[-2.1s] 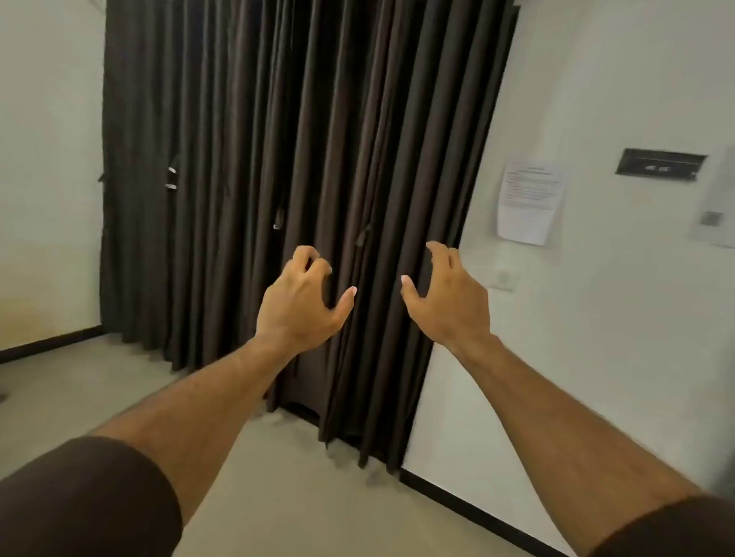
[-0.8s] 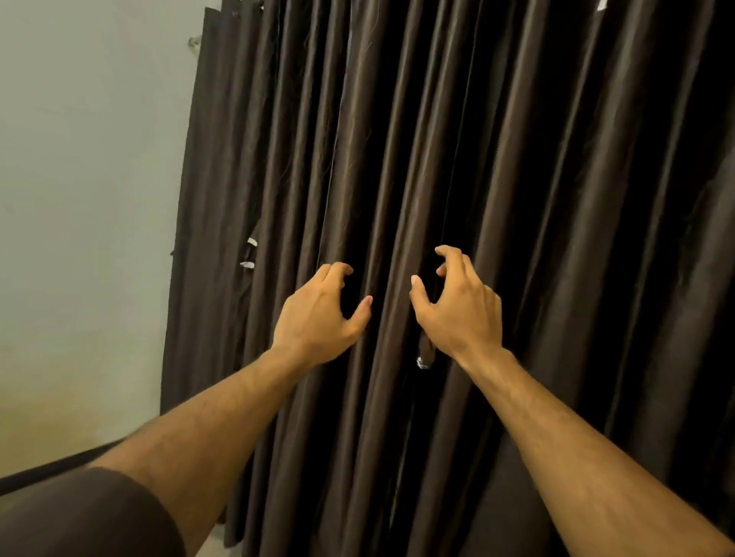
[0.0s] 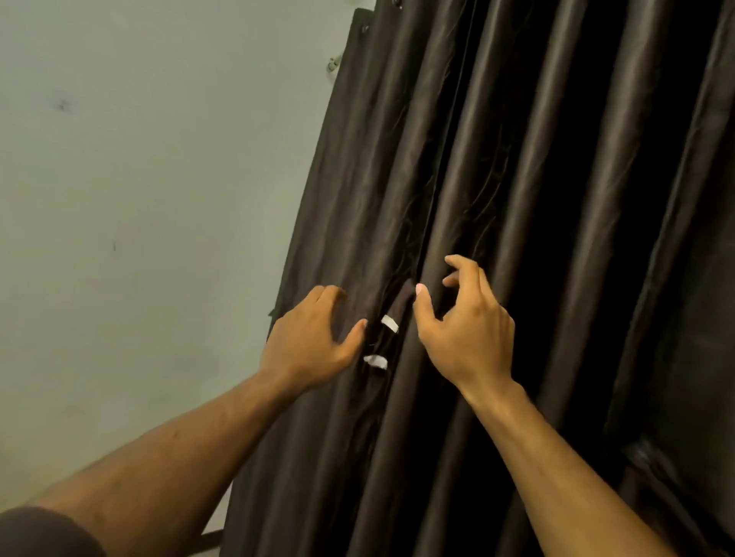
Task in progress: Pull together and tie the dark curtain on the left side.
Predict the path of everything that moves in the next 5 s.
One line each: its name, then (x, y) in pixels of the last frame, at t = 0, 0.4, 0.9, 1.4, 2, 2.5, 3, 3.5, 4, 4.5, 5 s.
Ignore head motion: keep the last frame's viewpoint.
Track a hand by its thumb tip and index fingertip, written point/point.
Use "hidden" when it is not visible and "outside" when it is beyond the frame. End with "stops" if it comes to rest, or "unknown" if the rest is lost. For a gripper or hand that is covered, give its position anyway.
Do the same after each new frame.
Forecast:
dark brown curtain: (339, 276) (339, 276) (339, 276) (339, 276) (369, 179) (364, 173) (381, 186) (341, 180) (337, 188) (317, 191) (320, 240)
left hand: (366, 319)/(344, 297) (306, 269)/(294, 258) (303, 239)/(294, 221) (315, 222)/(298, 199) (323, 222)/(323, 206) (319, 221)/(320, 198) (314, 217)/(318, 200) (306, 204)/(309, 189) (306, 211)/(310, 193) (298, 206)/(299, 191) (296, 235)/(300, 222)
right hand: (420, 286)/(448, 261) (330, 248)/(349, 233) (314, 229)/(328, 216) (312, 215)/(335, 195) (333, 210)/(342, 187) (317, 205)/(319, 205) (339, 183)/(377, 183) (318, 189)/(323, 169) (332, 168)/(354, 154) (310, 175)/(313, 150) (301, 212)/(315, 196)

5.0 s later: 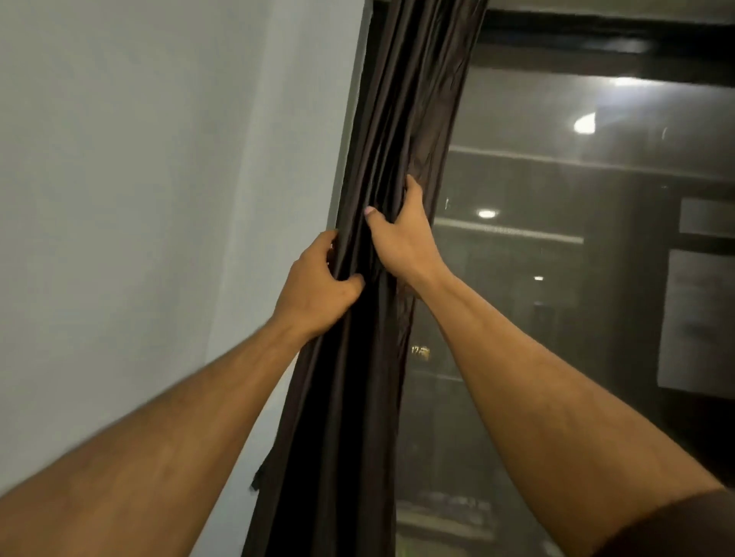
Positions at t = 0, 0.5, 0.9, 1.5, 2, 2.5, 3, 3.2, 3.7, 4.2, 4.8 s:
dark brown curtain: (367, 276) (371, 430) (388, 382) (392, 387) (379, 401) (389, 405) (379, 405) (382, 427) (363, 435) (349, 402) (357, 423)
left hand: (363, 273)/(351, 233) (334, 449)/(339, 452) (302, 389)/(339, 423) (356, 449)/(359, 423) (319, 427)/(324, 396) (335, 431)/(349, 405) (357, 441)/(366, 413) (352, 449)/(360, 408) (370, 447)/(372, 409) (370, 415)/(357, 398) (318, 436)/(314, 422)
right hand: (372, 210)/(406, 171) (381, 440)/(406, 401) (309, 427)/(350, 395) (357, 399)/(358, 415) (377, 409)/(415, 394) (407, 406)/(418, 410) (376, 416)/(381, 424) (421, 437)/(454, 422) (377, 440)/(364, 449) (393, 368)/(375, 370) (373, 409)/(377, 388)

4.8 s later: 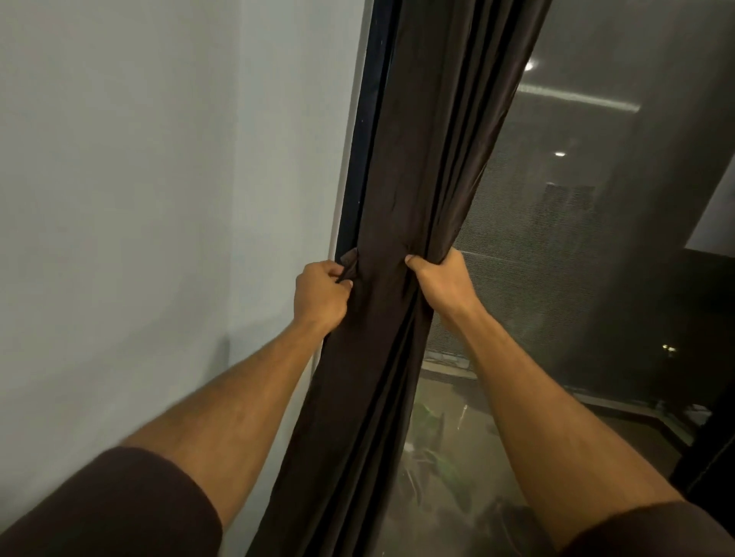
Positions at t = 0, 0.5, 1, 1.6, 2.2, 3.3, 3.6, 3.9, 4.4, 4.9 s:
dark brown curtain: (390, 270) (391, 276) (375, 272) (374, 283) (390, 314) (399, 317) (392, 313) (384, 303) (370, 295) (358, 294)
left hand: (351, 281)/(346, 270) (416, 305)/(392, 268) (373, 290)/(378, 277) (391, 277)/(360, 289) (382, 316)/(381, 319) (369, 321)/(382, 325) (385, 307)/(386, 318) (382, 309)/(384, 319) (367, 315)/(369, 317) (354, 297)/(352, 303)
right hand: (408, 257)/(410, 239) (377, 260)/(377, 249) (407, 274)/(392, 275) (403, 279)/(402, 308) (390, 322)/(402, 317) (387, 339)/(392, 345) (406, 336)/(399, 332) (396, 315)/(392, 314) (386, 300)/(384, 298) (379, 296)/(380, 296)

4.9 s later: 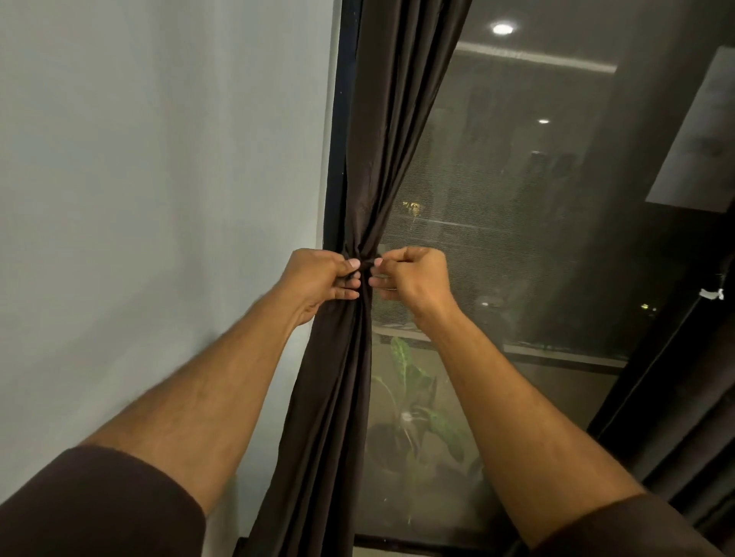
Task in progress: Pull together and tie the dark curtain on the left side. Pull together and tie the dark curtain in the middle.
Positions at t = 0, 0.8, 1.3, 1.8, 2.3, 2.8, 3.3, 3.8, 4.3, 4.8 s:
dark brown curtain: (362, 262) (522, 220) stops
dark brown curtain: (686, 390) (686, 390) (686, 390) outside outside outside outside outside outside (683, 133)
left hand: (357, 266)/(356, 271) (447, 256)/(429, 270) (721, 279)/(710, 271) outside outside outside outside outside (723, 85)/outside outside/(703, 102)
right hand: (380, 263)/(381, 263) (466, 250)/(463, 259) outside outside outside outside outside outside outside outside

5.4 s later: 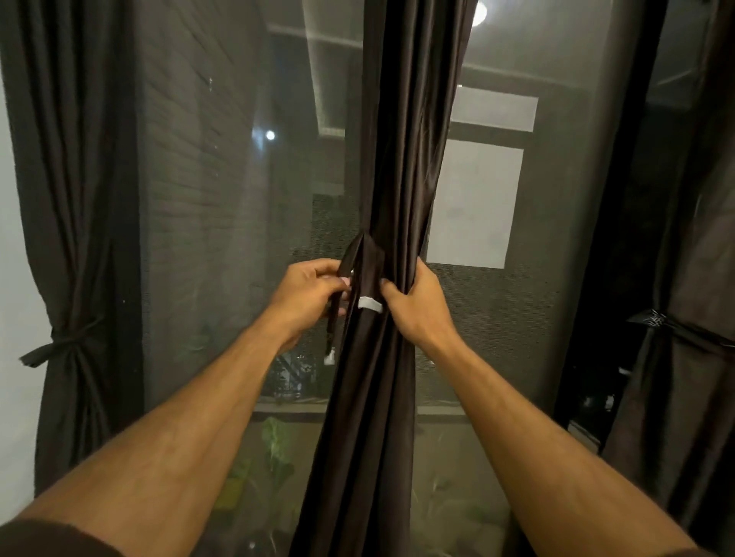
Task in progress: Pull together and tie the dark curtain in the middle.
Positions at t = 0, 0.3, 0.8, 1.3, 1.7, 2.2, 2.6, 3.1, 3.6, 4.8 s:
dark brown curtain: (388, 276) (389, 272) (397, 272) (396, 268) (393, 270) (383, 266) (387, 271) (387, 272) (383, 264) (368, 241)
left hand: (345, 285)/(361, 280) (323, 278)/(326, 266) (354, 281)/(357, 272) (376, 284)/(378, 293) (360, 290)/(357, 304) (367, 297)/(365, 310) (366, 302)/(360, 313) (384, 295)/(375, 316) (368, 300)/(370, 313) (391, 238)/(388, 244)
right hand: (381, 280)/(386, 259) (399, 269)/(399, 257) (394, 283)/(416, 232) (381, 278)/(382, 286) (406, 284)/(406, 270) (380, 274)/(374, 272) (408, 290)/(415, 279) (391, 294)/(385, 288) (385, 259)/(386, 265) (397, 252)/(385, 256)

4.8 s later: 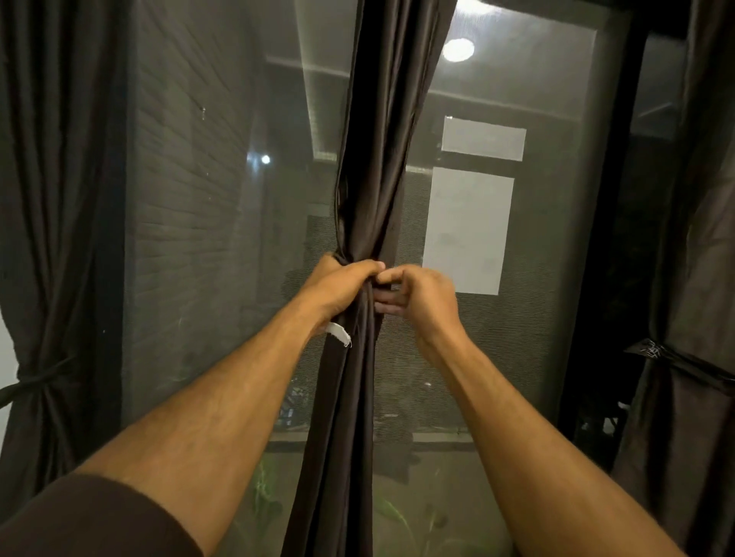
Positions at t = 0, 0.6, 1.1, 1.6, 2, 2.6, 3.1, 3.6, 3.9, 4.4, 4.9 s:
dark brown curtain: (362, 270) (364, 268) (361, 264) (351, 273) (350, 285) (356, 293) (359, 288) (358, 292) (353, 295) (356, 293) (338, 293)
left hand: (386, 267)/(382, 273) (372, 264)/(370, 268) (369, 273)/(377, 262) (361, 273)/(339, 272) (361, 266)/(332, 280) (356, 286)/(360, 294) (358, 315)/(376, 302) (353, 297)/(354, 293) (345, 298)/(343, 301) (360, 269)/(352, 287) (345, 288)/(340, 292)
right hand: (392, 282)/(380, 286) (376, 271)/(355, 257) (376, 273)/(349, 250) (371, 274)/(362, 273) (372, 283)/(373, 283) (368, 296)/(365, 300) (358, 281)/(360, 294) (371, 281)/(362, 285) (358, 309)/(364, 312) (352, 306)/(360, 320) (350, 288)/(348, 290)

